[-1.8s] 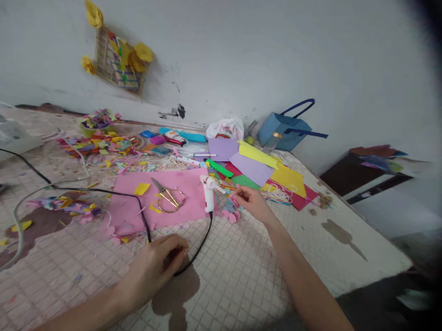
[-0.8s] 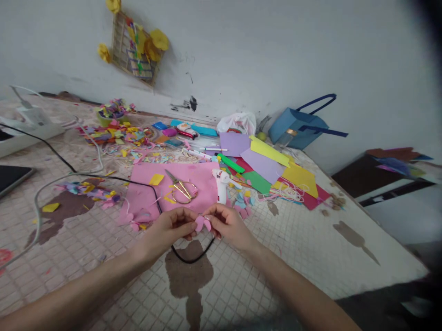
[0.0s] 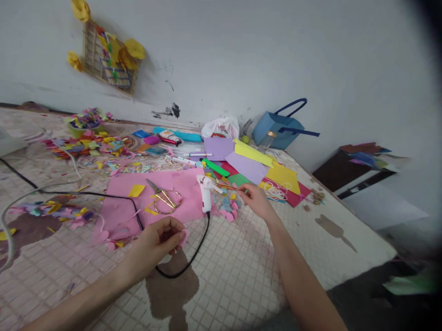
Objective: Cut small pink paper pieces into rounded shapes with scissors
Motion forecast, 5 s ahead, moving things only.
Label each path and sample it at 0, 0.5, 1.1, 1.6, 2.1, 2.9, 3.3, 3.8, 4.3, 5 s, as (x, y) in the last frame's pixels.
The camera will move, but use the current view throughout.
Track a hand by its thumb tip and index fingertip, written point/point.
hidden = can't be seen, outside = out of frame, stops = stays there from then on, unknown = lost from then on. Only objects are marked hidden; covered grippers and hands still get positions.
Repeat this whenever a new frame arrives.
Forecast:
small folded pink paper piece: (184, 236) (180, 217) (176, 198) stops
small rounded pink paper piece: hidden hidden hidden (234, 207) (234, 205) (187, 227) (191, 231) (189, 231) stops
left hand: (188, 233)/(183, 237) (194, 211)/(190, 198) (189, 227)/(190, 222) (192, 239)/(195, 242) (192, 243)/(196, 250) (189, 228)/(186, 238) (191, 232)/(186, 240) (188, 235)/(188, 236) (191, 234)/(187, 240) (191, 230)/(183, 241)
right hand: (239, 192)/(235, 193) (231, 187)/(229, 182) (230, 190)/(229, 184) (234, 201)/(233, 202) (236, 211)/(238, 211) (192, 225)/(192, 229) (193, 229)/(194, 230) (189, 231)/(194, 232) (188, 234)/(193, 237) (234, 204)/(241, 210)

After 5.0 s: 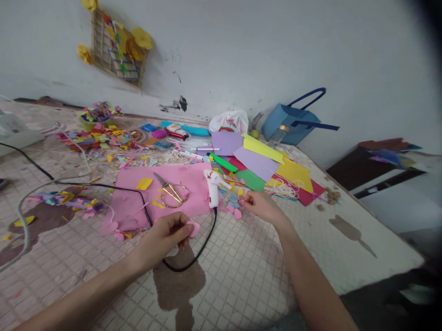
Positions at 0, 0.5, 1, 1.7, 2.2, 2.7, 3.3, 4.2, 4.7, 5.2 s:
small rounded pink paper piece: (193, 229) (194, 228) (194, 227) (175, 219) (169, 224) (166, 225) (168, 228) (168, 226) (168, 224) (170, 228)
small rounded pink paper piece: (238, 214) (238, 214) (237, 214) (179, 209) (177, 214) (170, 220) (169, 225) (169, 225) (169, 224) (171, 227)
left hand: (198, 226)/(190, 236) (198, 226)/(190, 231) (198, 226)/(189, 231) (180, 215)/(178, 218) (168, 223)/(168, 227) (168, 221)/(164, 225) (170, 222)/(170, 227) (170, 228)/(168, 223) (171, 225)/(169, 222) (171, 232)/(170, 220)
right hand: (243, 201)/(250, 207) (238, 200)/(239, 201) (237, 212)/(242, 213) (182, 208)/(183, 205) (182, 220)/(171, 203) (173, 223)/(169, 206) (168, 218)/(174, 229) (168, 225)/(177, 231) (176, 218)/(180, 224) (175, 224)/(179, 227)

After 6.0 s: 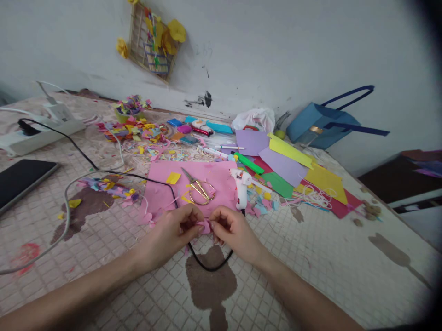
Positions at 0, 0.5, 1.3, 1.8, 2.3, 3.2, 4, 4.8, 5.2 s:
left hand: (201, 225)/(203, 228) (201, 231)/(200, 236) (202, 217)/(205, 221) (207, 226)/(199, 236) (203, 220)/(203, 223) (204, 222)/(199, 226) (206, 220)/(202, 229) (206, 223)/(203, 227) (205, 221)/(202, 225)

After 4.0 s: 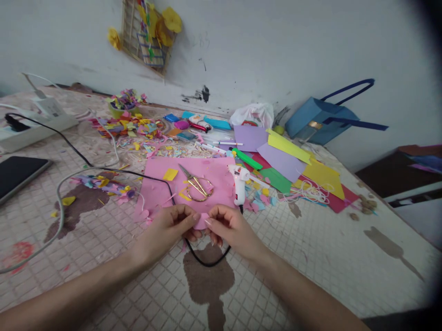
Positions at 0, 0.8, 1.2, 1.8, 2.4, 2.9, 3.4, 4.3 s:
small rounded pink paper piece: (202, 222) (203, 220) (206, 220) (215, 219) (267, 193) (266, 192) hidden hidden
right hand: (205, 219)/(209, 225) (205, 223)/(211, 229) (209, 222)/(214, 227) (219, 220)/(222, 227) (266, 194)/(268, 196) (267, 191)/(265, 193) (261, 188)/(258, 183) (249, 221)/(234, 219)

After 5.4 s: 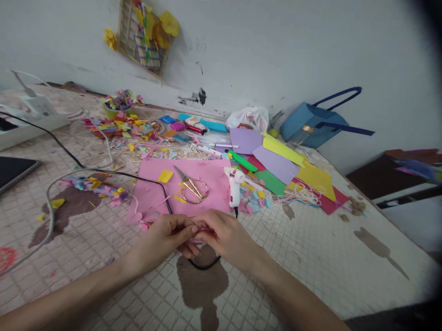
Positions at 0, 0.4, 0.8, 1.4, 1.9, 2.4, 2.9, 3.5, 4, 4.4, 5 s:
small rounded pink paper piece: (196, 232) (199, 226) (199, 225) (197, 229) (197, 228) (194, 236) (194, 220) (197, 224) (197, 226) (196, 223) (195, 223)
small rounded pink paper piece: (199, 230) (200, 225) (200, 225) (198, 229) (198, 228) (195, 236) (194, 220) (198, 224) (198, 226) (197, 223) (195, 223)
left hand: (205, 230)/(202, 239) (202, 225)/(201, 228) (199, 221)/(196, 229) (201, 227)/(199, 233) (201, 224)/(198, 229) (200, 230)/(202, 225) (198, 223)/(193, 226) (199, 220)/(194, 231) (200, 223)/(197, 228) (199, 220)/(193, 229) (196, 220)/(190, 228)
right hand: (197, 235)/(194, 229) (200, 224)/(206, 228) (200, 222)/(199, 221) (198, 230)/(200, 231) (203, 224)/(204, 226) (203, 225)/(201, 230) (197, 226)/(203, 229) (203, 216)/(206, 224) (199, 223)/(204, 226) (197, 224)/(202, 227) (213, 211)/(219, 225)

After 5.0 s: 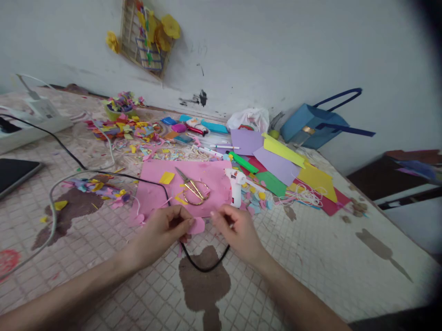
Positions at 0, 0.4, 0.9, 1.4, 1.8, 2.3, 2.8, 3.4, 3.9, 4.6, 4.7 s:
gold-handled scissors: (191, 187) (191, 187) (189, 170) (201, 188) (199, 190) (195, 192) (177, 215) (174, 217) stops
small rounded pink paper piece: (197, 225) (186, 204) (168, 185) (176, 200) (177, 206) (173, 208) (164, 188) stops
small rounded pink paper piece: (198, 225) (187, 204) (169, 185) (177, 200) (178, 206) (173, 208) (165, 188) stops
left hand: (198, 222)/(192, 230) (188, 202)/(181, 210) (168, 182)/(167, 190) (176, 196)/(170, 205) (178, 202)/(177, 209) (177, 206)/(165, 215) (163, 184)/(162, 193) stops
right hand: (215, 213)/(221, 226) (211, 202)/(211, 205) (193, 178)/(196, 168) (181, 203)/(194, 198) (183, 207)/(192, 201) (181, 206)/(189, 204) (178, 219)/(179, 236) (169, 227)/(179, 242) stops

